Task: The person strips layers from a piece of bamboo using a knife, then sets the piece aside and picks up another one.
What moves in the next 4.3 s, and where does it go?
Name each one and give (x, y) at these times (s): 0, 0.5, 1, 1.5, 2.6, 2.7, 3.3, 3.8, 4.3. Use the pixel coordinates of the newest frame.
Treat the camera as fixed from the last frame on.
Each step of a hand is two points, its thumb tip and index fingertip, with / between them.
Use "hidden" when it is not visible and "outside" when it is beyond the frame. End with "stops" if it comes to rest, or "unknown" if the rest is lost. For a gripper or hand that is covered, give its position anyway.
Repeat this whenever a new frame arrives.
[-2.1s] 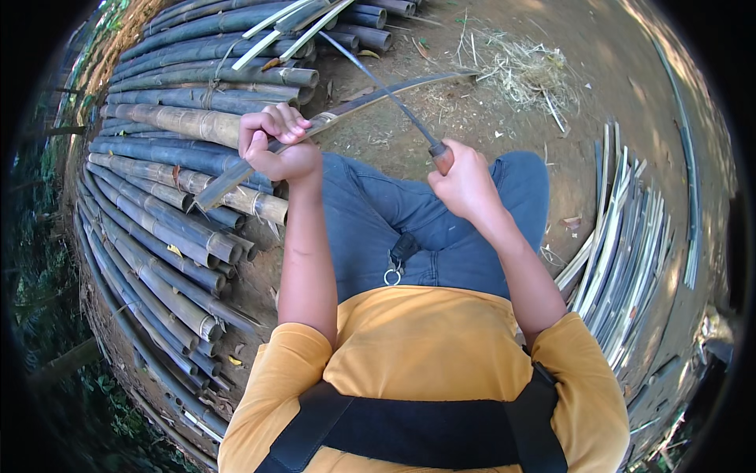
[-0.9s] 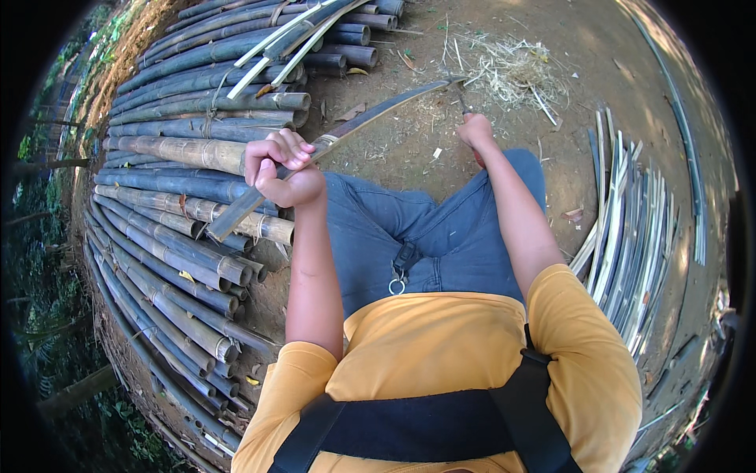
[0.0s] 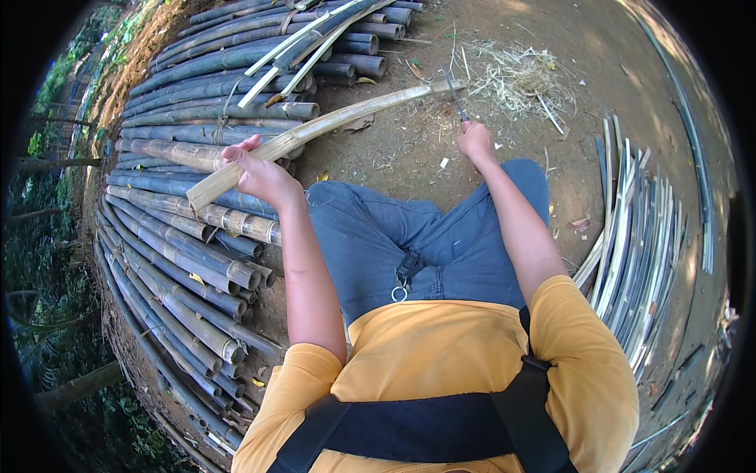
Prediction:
knife with wooden handle: (458, 106) (413, 113) (414, 111) (425, 113) (443, 95) (442, 90) (375, 142) (393, 119) (397, 117)
split bamboo strip: (314, 128) (319, 132) (322, 135) (332, 132) (333, 121) (334, 122) (329, 136) (335, 138) (335, 141)
left hand: (226, 149)/(244, 144) (242, 158)/(246, 156) (239, 172)/(244, 170) (237, 174)/(246, 173) (252, 154)/(248, 149) (254, 148)/(255, 147) (264, 160)/(278, 154) (263, 171)/(278, 165) (265, 177)/(275, 170)
right hand: (464, 127)/(468, 131) (438, 138)/(442, 141) (440, 127)/(446, 129) (454, 131)/(457, 132) (461, 126)/(467, 127) (456, 129)/(463, 129) (411, 187)/(416, 181) (418, 148)/(423, 146) (424, 139)/(430, 138)

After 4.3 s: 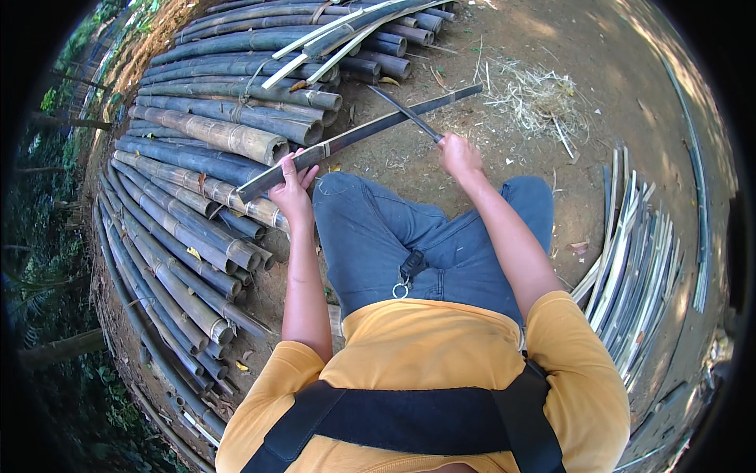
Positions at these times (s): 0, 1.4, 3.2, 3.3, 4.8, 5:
knife with wooden handle: (417, 119) (461, 109) (508, 144) stops
split bamboo strip: (357, 134) (354, 122) (271, 58) (253, 51) (215, 7) (142, 48)
left hand: (283, 158)/(293, 153) (275, 150)/(278, 147) (265, 51)/(242, 40) (229, 36)/(206, 19) (256, 21)/(264, 18) (139, 44)/(161, 43)
right hand: (440, 144)/(446, 144) (473, 136)/(476, 140) (488, 154)/(493, 157) stops

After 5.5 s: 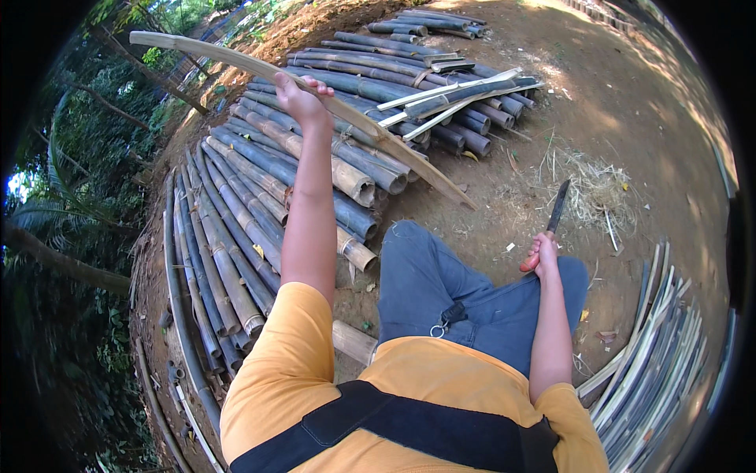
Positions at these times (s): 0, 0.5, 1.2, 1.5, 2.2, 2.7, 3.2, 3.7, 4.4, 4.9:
knife with wooden handle: (550, 227) (525, 210) (490, 238) (494, 237) (488, 240) (480, 241) (478, 244) (487, 246) (484, 249) (496, 257)
split bamboo strip: (300, 83) (376, 114) (390, 121) (392, 135) (371, 148) (367, 153) (363, 165) (353, 175) (348, 165) (351, 169)
left hand: (273, 78)/(292, 78) (400, 129)/(410, 128) (452, 174)/(449, 175) (453, 180)/(450, 181) (441, 187)/(436, 187) (433, 185)/(429, 185) (435, 195)/(430, 194) (423, 197)/(417, 197) (427, 193)/(420, 194) (431, 199)/(416, 192)
right hand: (536, 236)/(541, 238) (519, 241)/(525, 244) (491, 266)/(496, 267) (494, 261)/(497, 264) (486, 265)/(492, 268) (485, 261)/(485, 261) (481, 266)/(483, 266) (485, 267)/(484, 263) (482, 269)/(483, 270) (493, 273)/(490, 277)

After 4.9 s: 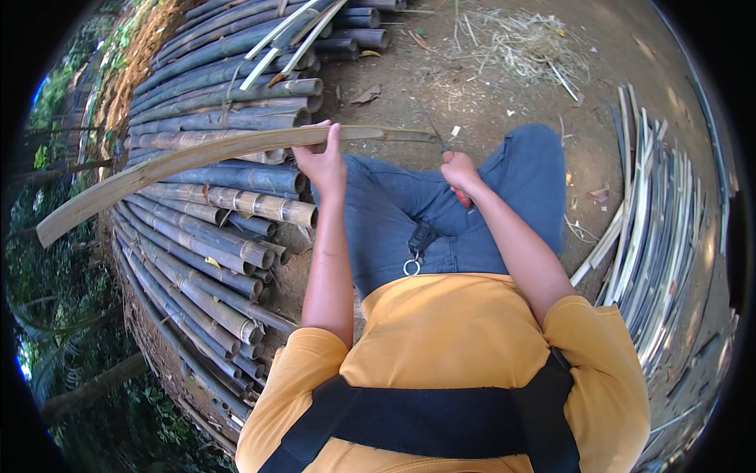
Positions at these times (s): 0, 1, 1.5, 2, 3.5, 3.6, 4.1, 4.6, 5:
knife with wooden handle: (444, 149) (451, 111) (443, 144) (440, 141) (444, 150) stops
split bamboo strip: (230, 145) (266, 103) (235, 101) (215, 118) (263, 107) (274, 101) (386, 73) (448, 93) (443, 102)
left hand: (335, 124)/(315, 126) (356, 108)/(330, 103) (320, 100)/(317, 100) (275, 101)/(270, 101) (310, 85)/(306, 85) (322, 79)/(321, 78) (341, 73)/(367, 89) (371, 88)/(356, 98) (389, 92)/(384, 84)
right hand: (447, 168)/(447, 173) (455, 137)/(469, 117) (452, 161)/(464, 139) (433, 135)/(437, 128) (484, 73)/(485, 30) (461, 88)/(453, 39) (499, 104)/(493, 80) (531, 119)/(520, 101) (537, 128)/(529, 110)

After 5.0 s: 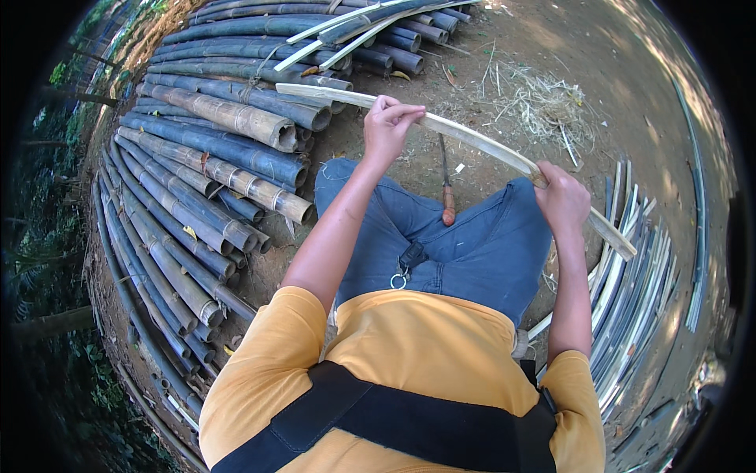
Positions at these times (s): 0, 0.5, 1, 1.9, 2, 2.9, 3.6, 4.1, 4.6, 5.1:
split bamboo strip: (470, 137) (613, 197) (615, 301) (612, 298) (610, 298) (622, 296) hidden hidden hidden hidden
left hand: (421, 115)/(419, 106) (379, 135)/(378, 122) (385, 144)/(386, 136) (381, 142)/(381, 135) (382, 142)/(383, 135) (395, 139)/(393, 145) (425, 117)/(439, 102) (443, 152)/(445, 136) (411, 134)/(409, 111) (332, 63)/(321, 53)
right hand: (542, 180)/(539, 164) (597, 270)/(610, 263) (591, 344)/(590, 337) (587, 333)/(586, 337) (588, 337)/(586, 340) (606, 270)/(601, 278) (453, 113)/(442, 118) (444, 142)/(441, 128) (480, 151)/(486, 143) (466, 181)/(476, 161)

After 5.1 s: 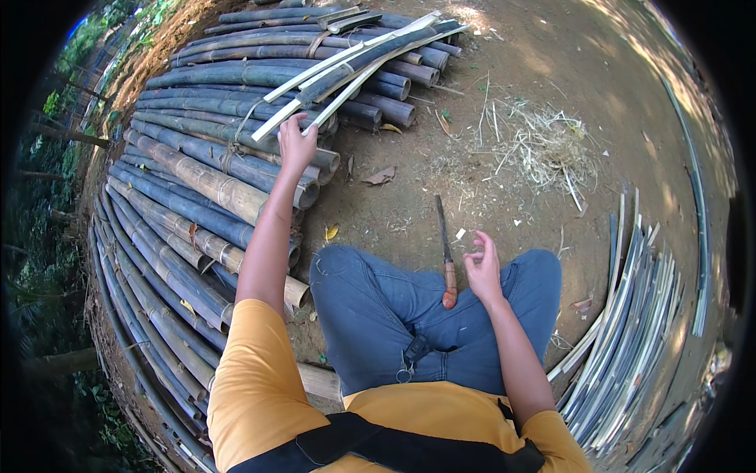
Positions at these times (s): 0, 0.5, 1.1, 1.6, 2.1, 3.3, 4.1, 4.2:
knife with wooden handle: (446, 254) (446, 254) (446, 254) (446, 254) (446, 254) (441, 238) (476, 224) (499, 222)
split bamboo strip: (363, 59) (363, 59) (377, 51) (377, 52) (416, 45) (456, 180) (476, 172) (498, 172)
left hand: (315, 126)/(302, 115) (313, 102)/(301, 87) (308, 106)/(305, 85) (319, 99)/(327, 92) (392, 73)/(404, 60) (409, 255)/(419, 246) (432, 234)/(429, 227) (452, 232)/(450, 224)
right hand: (467, 257)/(478, 232) (465, 261)/(477, 236) (463, 261)/(476, 237) (465, 261)/(479, 238) (463, 259)/(478, 235) (438, 272)/(453, 257) (464, 246)/(463, 245) (483, 238)/(483, 241)

